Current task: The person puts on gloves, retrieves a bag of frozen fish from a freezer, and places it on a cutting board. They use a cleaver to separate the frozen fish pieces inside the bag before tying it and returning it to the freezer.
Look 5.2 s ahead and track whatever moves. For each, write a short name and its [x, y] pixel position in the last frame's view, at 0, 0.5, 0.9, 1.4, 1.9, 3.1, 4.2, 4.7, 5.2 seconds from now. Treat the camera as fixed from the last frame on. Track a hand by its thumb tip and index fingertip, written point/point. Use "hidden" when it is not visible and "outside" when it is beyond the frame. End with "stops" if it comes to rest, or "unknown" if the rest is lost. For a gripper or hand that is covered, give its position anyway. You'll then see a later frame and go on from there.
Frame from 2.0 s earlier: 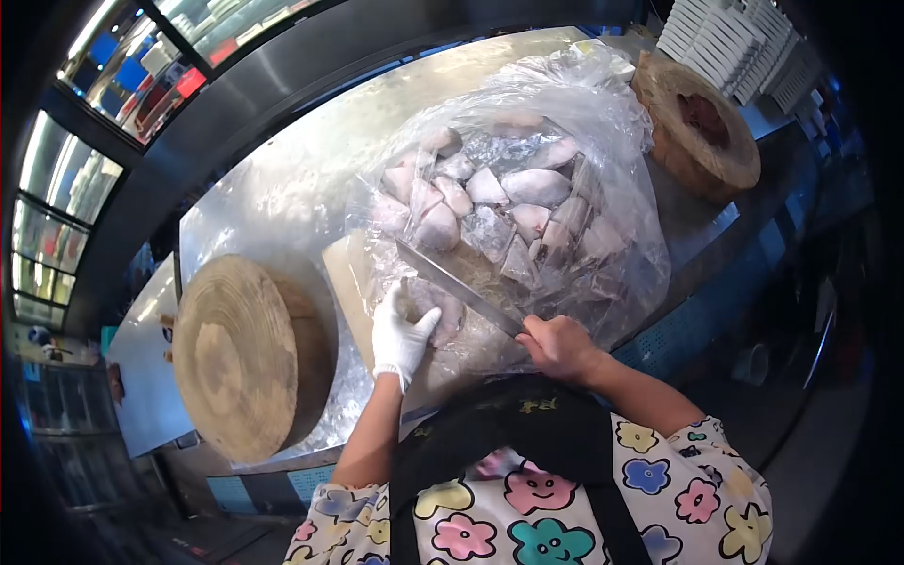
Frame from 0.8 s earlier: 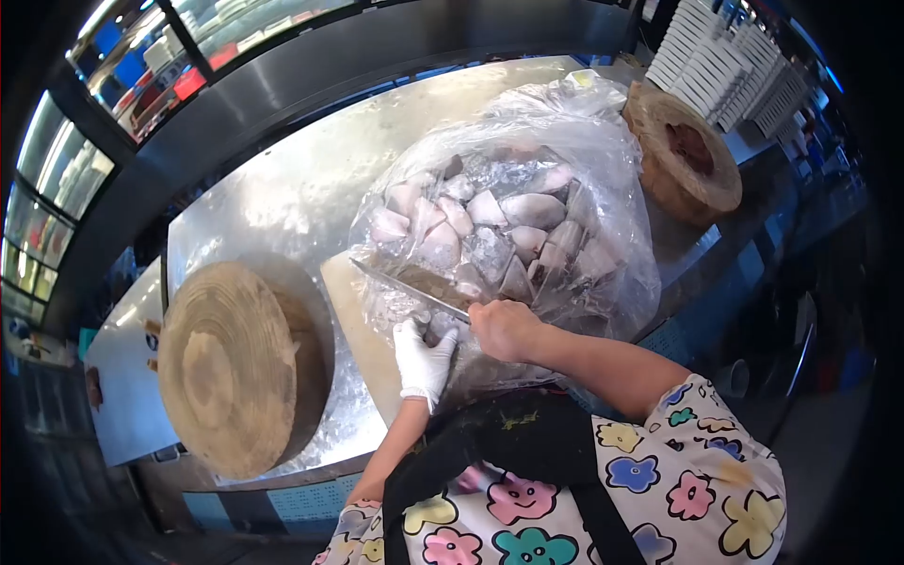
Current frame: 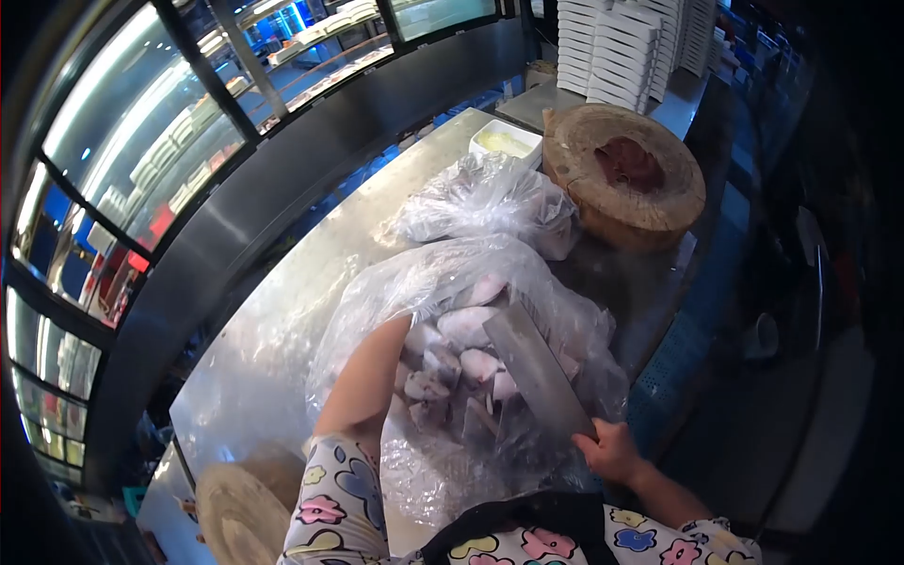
steel cleaver: [540, 376] [511, 409] [432, 451] [257, 477] [392, 454] [562, 371] [385, 469] [341, 489] [425, 433]
frozen fish piece: hidden [403, 344] [409, 468] [408, 467] [420, 482] hidden hidden hidden hidden
frozen fish piece: hidden hidden hidden hidden hidden hidden [411, 491] [412, 485] [432, 461]
left hand: [441, 300]/[442, 280] [409, 364]/[403, 335] [408, 484]/[406, 472] [404, 486]/[395, 480] [447, 495]/[402, 466] [485, 323]/[480, 302] [421, 501]/[393, 492] [414, 502]/[398, 494] [469, 480]/[423, 449]
right hand: [573, 439]/[587, 441] [566, 463]/[583, 461] [501, 487]/[514, 478] [357, 536]/[372, 522] [469, 486]/[477, 478] [590, 447]/[601, 452] [453, 491]/[458, 482] [423, 510]/[428, 503] [494, 481]/[508, 470]

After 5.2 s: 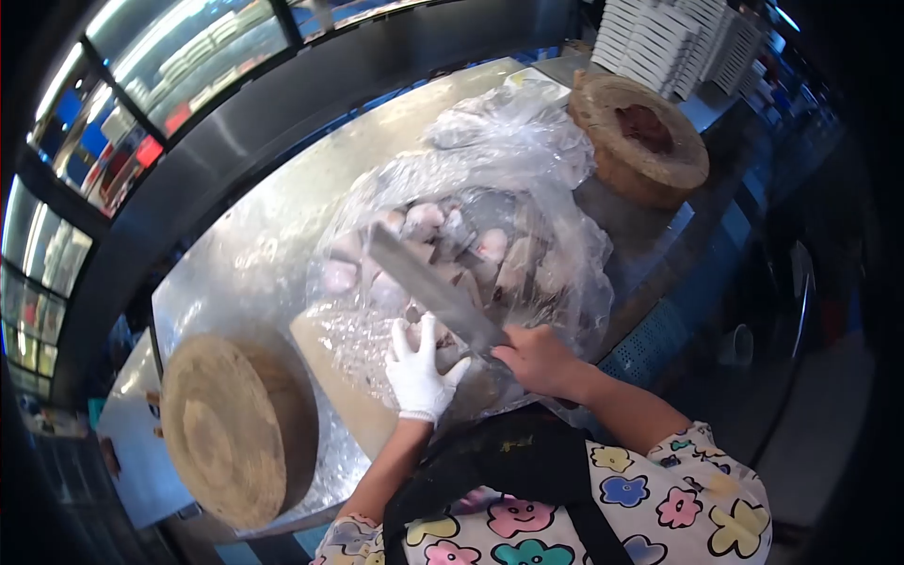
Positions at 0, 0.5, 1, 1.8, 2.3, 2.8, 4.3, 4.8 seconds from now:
steel cleaver: [435, 290] [561, 260] [579, 244] [408, 344] [363, 357] [362, 352] [638, 272] [443, 320]
frozen fish piece: hidden hidden hidden hidden hidden hidden [533, 183] [387, 347]
left hand: [462, 363]/[425, 316] [502, 199]/[516, 181] [501, 192]/[516, 175] [389, 388]/[361, 366] [393, 390]/[374, 390] [408, 390]/[382, 386] [544, 204]/[552, 186] [359, 351]/[359, 338]
right hand: [495, 351]/[509, 345] [586, 324]/[594, 333] [598, 312]/[604, 327] [473, 382]/[486, 377] [426, 381]/[436, 377] [427, 389]/[429, 385] [645, 355]/[648, 367] [505, 355]/[513, 350]

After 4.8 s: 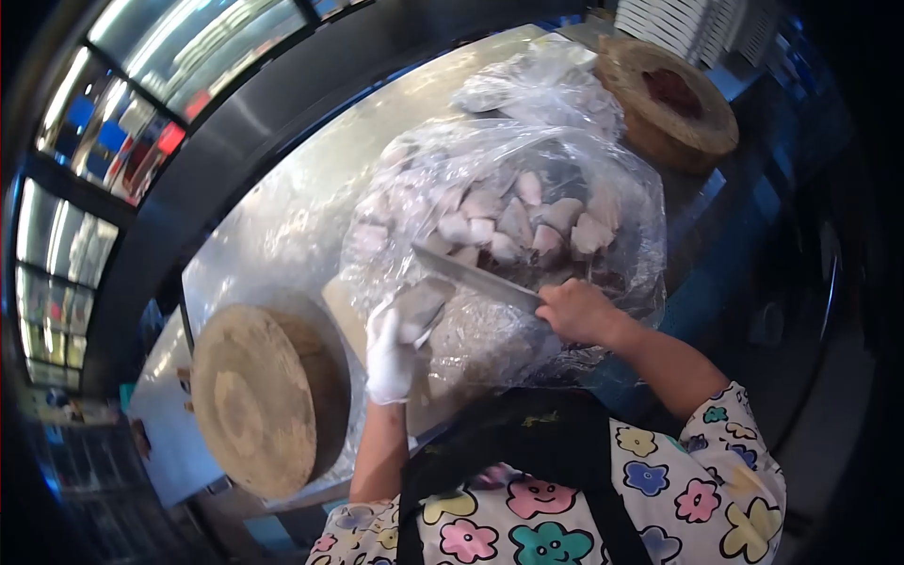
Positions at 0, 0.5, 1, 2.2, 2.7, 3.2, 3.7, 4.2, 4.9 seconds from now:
steel cleaver: [477, 278] [389, 288] [389, 305] [646, 266] [677, 252] [707, 259] [511, 275] [318, 198] [391, 329]
frozen fish piece: [421, 307] [423, 314] [413, 332] hidden hidden hidden hidden hidden hidden
frozen fish piece: hidden hidden hidden hidden hidden [600, 183] [457, 317] [443, 330] [445, 336]
left hand: [393, 311]/[393, 299] [416, 338]/[396, 328] [419, 340]/[403, 336] [554, 233]/[569, 217] [632, 211]/[631, 186] [597, 192]/[612, 181] [451, 335]/[438, 304] [438, 348]/[414, 336] [438, 357]/[428, 358]
right hand: [540, 314]/[549, 309] [480, 316]/[492, 305] [468, 329]/[464, 325] [647, 337]/[654, 346] [668, 310]/[673, 322] [696, 334]/[698, 348] [567, 337]/[581, 337] [437, 277]/[451, 265] [471, 345]/[481, 335]

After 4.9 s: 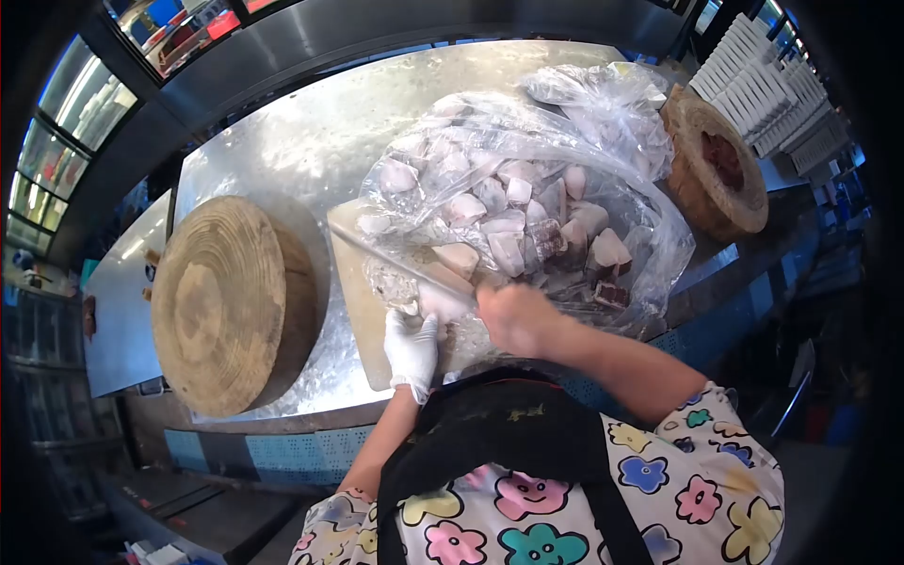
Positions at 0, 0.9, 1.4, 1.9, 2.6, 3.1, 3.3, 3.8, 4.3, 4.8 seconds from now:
steel cleaver: [405, 266] [245, 258] [244, 251] stops
large clear bag of fish pieces: [520, 219] [520, 219] [521, 238] [537, 205] [583, 230] [586, 254] [578, 235] [569, 218] [558, 230] [545, 219]
left hand: [430, 315]/[418, 313] [418, 310]/[411, 288] [401, 214]/[393, 182] [383, 87]/[396, 78] outside [624, 10]/outside [572, 123]/[551, 36] [423, 26]/[438, 20] [446, 29]/[476, 28] [451, 45]/[477, 43]
right hand: [478, 311]/[489, 305] [291, 295]/[278, 272] [627, 330]/[679, 313] [727, 241]/[721, 238] [858, 274]/[860, 244] [587, 130]/[585, 102] [611, 102]/[602, 93] [708, 338]/[719, 278] [648, 391]/[680, 312] [571, 323]/[592, 290]

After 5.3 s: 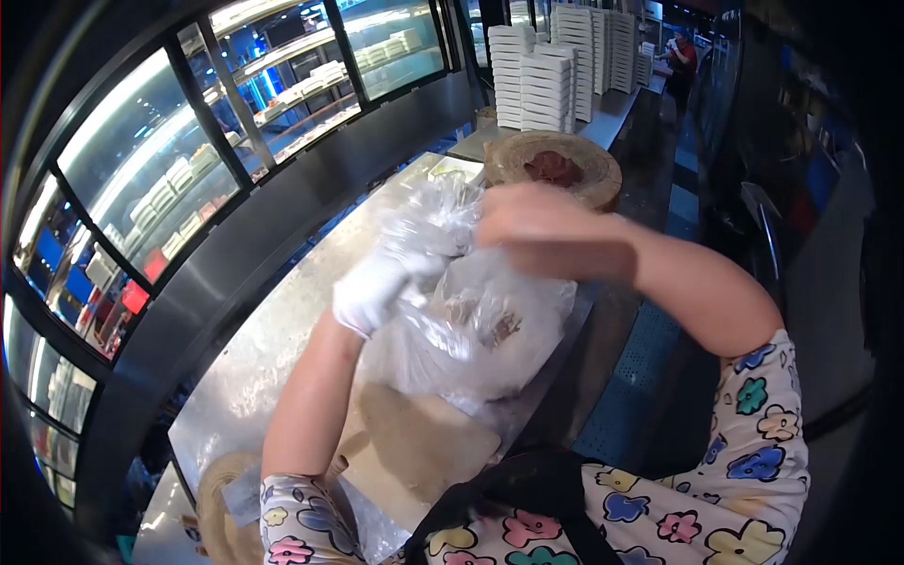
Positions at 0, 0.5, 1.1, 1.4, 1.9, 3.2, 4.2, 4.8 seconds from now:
large clear bag of fish pieces: [466, 325] [461, 373] [467, 350] [459, 352] [476, 363] [484, 363] [669, 474] [724, 402]
left hand: [429, 263]/[436, 262] [442, 305]/[426, 296] [432, 293]/[457, 305] [417, 309]/[436, 291] [448, 318]/[460, 297] [433, 300]/[450, 314] [821, 408]/[848, 364] [695, 219]/[695, 216]
right hand: [508, 248]/[496, 251] [427, 332]/[412, 320] [465, 286]/[465, 281] [449, 328]/[468, 325] [433, 263]/[428, 295] [529, 371]/[520, 362] [683, 486]/[678, 494] [780, 370]/[777, 372]

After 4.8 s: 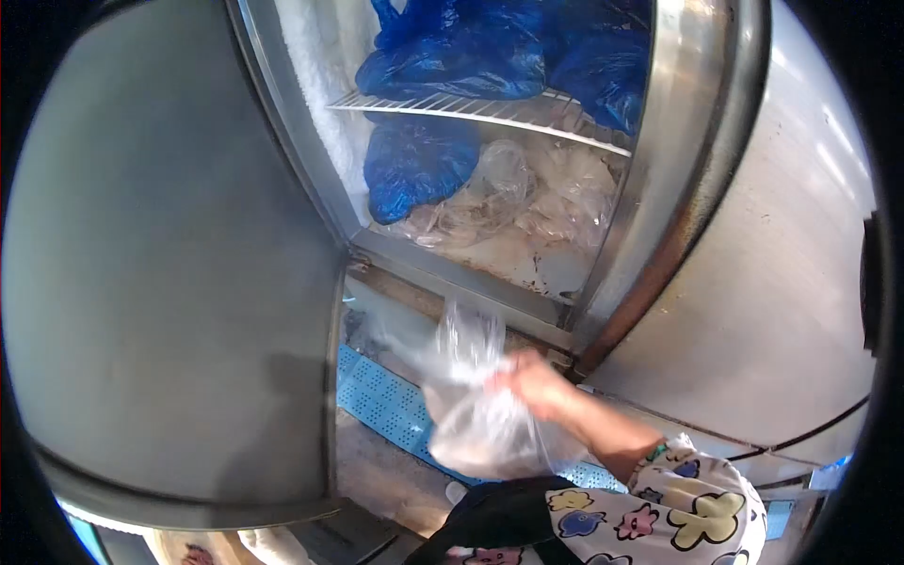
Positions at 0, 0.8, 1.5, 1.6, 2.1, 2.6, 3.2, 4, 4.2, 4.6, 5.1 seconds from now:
large clear bag of fish pieces: [487, 417] [483, 169] [497, 243] [497, 234] [523, 193] [523, 193] hidden hidden hidden hidden hidden
steel freezer door: [177, 268] [177, 268] [177, 268] [192, 187] [184, 178] [161, 279] hidden hidden hidden hidden hidden
left hand: [255, 512]/[248, 490] [454, 122]/[464, 120] [297, 280]/[308, 278] [273, 290]/[283, 280] [265, 293]/[272, 278] [270, 445]/[272, 436] outside outside unknown
right hand: [485, 384]/[484, 379] [462, 132]/[471, 123] [429, 135]/[435, 128] [426, 127]/[433, 120] [409, 203]/[412, 189] [439, 451]/[438, 443] [498, 551]/[493, 544] outside outside outside outside

